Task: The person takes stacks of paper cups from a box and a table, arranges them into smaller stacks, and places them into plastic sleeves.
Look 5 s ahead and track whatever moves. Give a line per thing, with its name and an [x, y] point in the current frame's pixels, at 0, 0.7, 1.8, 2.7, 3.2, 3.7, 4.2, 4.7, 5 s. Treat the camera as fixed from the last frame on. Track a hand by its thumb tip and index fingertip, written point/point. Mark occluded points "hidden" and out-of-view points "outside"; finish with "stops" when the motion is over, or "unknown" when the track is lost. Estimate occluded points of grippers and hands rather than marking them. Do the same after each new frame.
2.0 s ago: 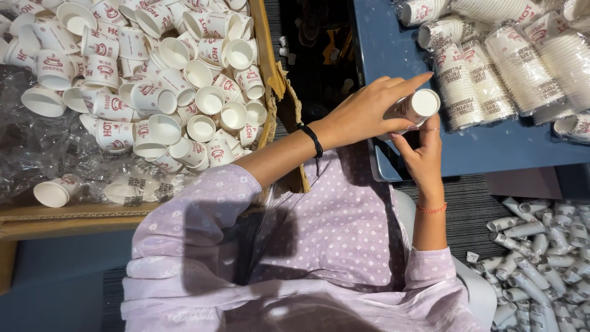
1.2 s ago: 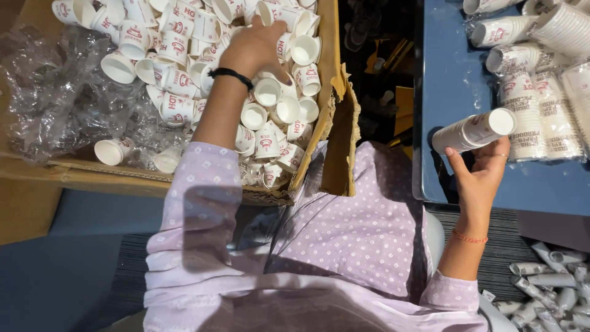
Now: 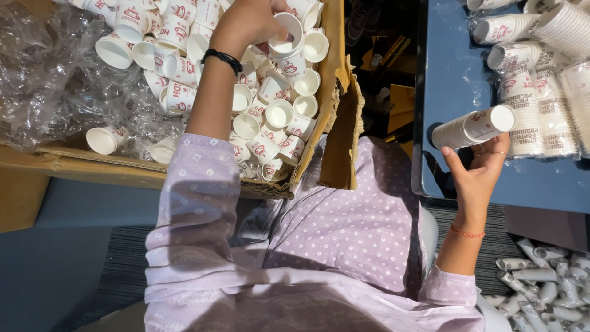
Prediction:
tall stack of paper cups: [474, 128] [479, 125] [479, 125] [477, 121] [479, 119] [481, 117] [488, 123] stops
nested white paper cups: [288, 43] outside [425, 127] [514, 107] hidden hidden hidden hidden hidden
white paper cup with red print: hidden hidden hidden hidden hidden hidden [437, 59] [498, 178] [545, 115]
left hand: [285, 38]/[289, 21] outside [422, 122]/[434, 116] [420, 87]/[440, 59] [304, 56]/[286, 15] [286, 85]/[290, 55] [418, 72]/[417, 68] [449, 161]/[452, 156] [423, 172]/[428, 154]
right hand: [442, 149]/[490, 123] [487, 178]/[542, 142] [485, 120]/[519, 115] [493, 112]/[516, 104] [442, 135]/[505, 108] [440, 136]/[497, 112] [468, 149]/[554, 146] [467, 171]/[521, 169] [513, 126]/[571, 117]

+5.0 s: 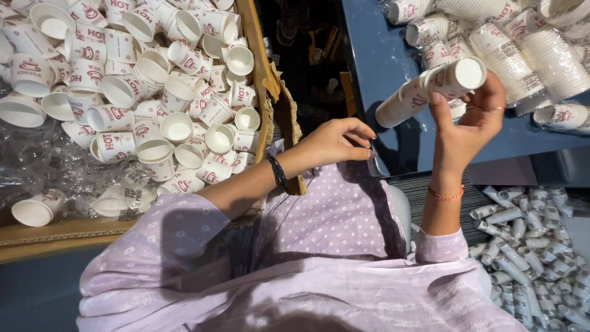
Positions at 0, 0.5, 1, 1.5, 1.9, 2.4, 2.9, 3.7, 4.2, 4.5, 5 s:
tall stack of paper cups: [410, 101] [414, 94] [412, 96] [411, 100] [411, 97] [411, 97] [411, 97] [396, 93] [396, 99] stops
white paper cup with red print: hidden hidden hidden hidden [281, 47] [384, 144] [450, 76] hidden hidden hidden hidden
clear plastic sleeve: hidden hidden hidden hidden hidden hidden hidden hidden outside [81, 160] [422, 84]
left hand: [371, 155]/[373, 137] [364, 162]/[362, 150] [272, 55]/[269, 51] [226, 85]/[228, 84] [274, 42]/[270, 40] [361, 146]/[368, 139] [321, 57]/[327, 51] [132, 35]/[149, 39] [52, 160]/[33, 153] unknown
right hand: [435, 94]/[479, 76] [426, 110]/[451, 83] [431, 107]/[428, 85] [444, 111]/[435, 88] [459, 114]/[469, 91] [363, 155]/[407, 130] [425, 83]/[460, 62] [424, 110]/[419, 77] [419, 95]/[402, 87] [422, 103]/[409, 82] [446, 179]/[478, 148]

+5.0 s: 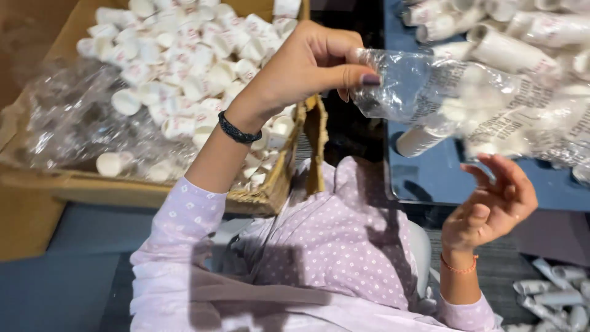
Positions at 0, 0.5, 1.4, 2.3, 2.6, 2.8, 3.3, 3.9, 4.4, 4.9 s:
tall stack of paper cups: [428, 135] [428, 135] [428, 135] [428, 135] [428, 135] [428, 135] [453, 135] [455, 130] [450, 131] [439, 133]
clear plastic sleeve: [461, 97] [546, 161] [453, 228] [494, 83] [475, 92] [490, 99] [478, 109] [464, 119] [451, 122] [440, 130]
left hand: [368, 76]/[366, 80] [417, 112]/[410, 112] [445, 137]/[474, 126] [437, 109]/[446, 110] [427, 125]/[431, 124] [420, 130]/[422, 131] [433, 127]/[444, 90] [437, 160]/[440, 121] [435, 177]/[450, 125] [420, 151]/[431, 132]
right hand: [477, 199]/[514, 175] [566, 199]/outside [484, 189]/[487, 172] [503, 112]/[506, 103] [491, 125]/[489, 117] [465, 139]/[470, 132] [464, 153]/[509, 135] [431, 158]/[472, 136] [444, 164]/[464, 142] [427, 165]/[445, 146]

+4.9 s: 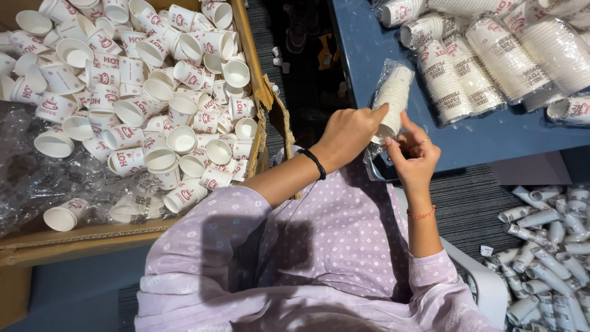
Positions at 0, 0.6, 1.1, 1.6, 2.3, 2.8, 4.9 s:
tall stack of paper cups: [392, 103] [382, 98] [380, 96] [367, 97] [369, 97] [373, 97] hidden
clear plastic sleeve: [392, 100] [380, 95] [378, 93] [369, 93] [372, 92] [370, 93] hidden
left hand: [377, 125]/[384, 103] [378, 125]/[385, 110] [387, 136]/[400, 125] [390, 149]/[397, 129] [386, 138]/[392, 127] [385, 134]/[388, 125] [390, 117]/[353, 121]
right hand: [387, 138]/[401, 115] [390, 132]/[397, 129] [398, 130]/[403, 140] [394, 137]/[399, 128] [390, 134]/[398, 134] [395, 133]/[401, 140] unknown

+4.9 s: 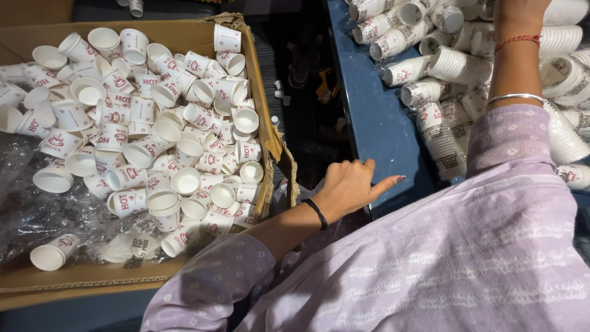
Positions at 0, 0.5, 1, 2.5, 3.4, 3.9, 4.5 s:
left hand: [399, 182]/[361, 179] [396, 186]/[361, 183] [380, 185]/[365, 182] [374, 192]/[359, 189] [217, 172]/[216, 157] [220, 186]/[219, 170] [235, 188]/[238, 169]

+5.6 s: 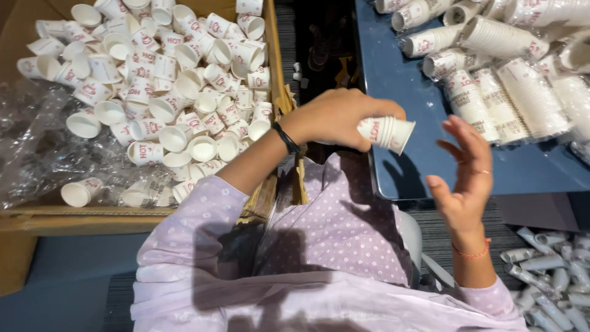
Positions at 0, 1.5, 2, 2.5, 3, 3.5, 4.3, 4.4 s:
handful of nested paper cups: [380, 132] [372, 134] [368, 132] [367, 142] [354, 148] [353, 141] [362, 194] [365, 191]
short stack of paper cups: hidden [415, 143] [428, 139] [421, 142] [421, 142] [417, 144] [421, 139] [421, 139]
nested white paper cups: hidden hidden [388, 129] [389, 141] [457, 134] [432, 137] hidden hidden
white paper cup with red print: hidden hidden hidden hidden [367, 135] [364, 125] [391, 167] [421, 149]
left hand: [363, 147]/[399, 117] [385, 151]/[398, 126] [387, 148]/[396, 122] [385, 159]/[390, 130] [392, 154]/[376, 145] [389, 132]/[369, 123] [401, 129]/[402, 160] [399, 123]/[397, 150]
right hand: [430, 170]/[460, 129] [412, 157]/[426, 133] [422, 152]/[441, 127] [412, 157]/[439, 122] [438, 148]/[476, 111] [419, 149]/[452, 120] [396, 184]/[386, 158] [407, 173]/[410, 146]

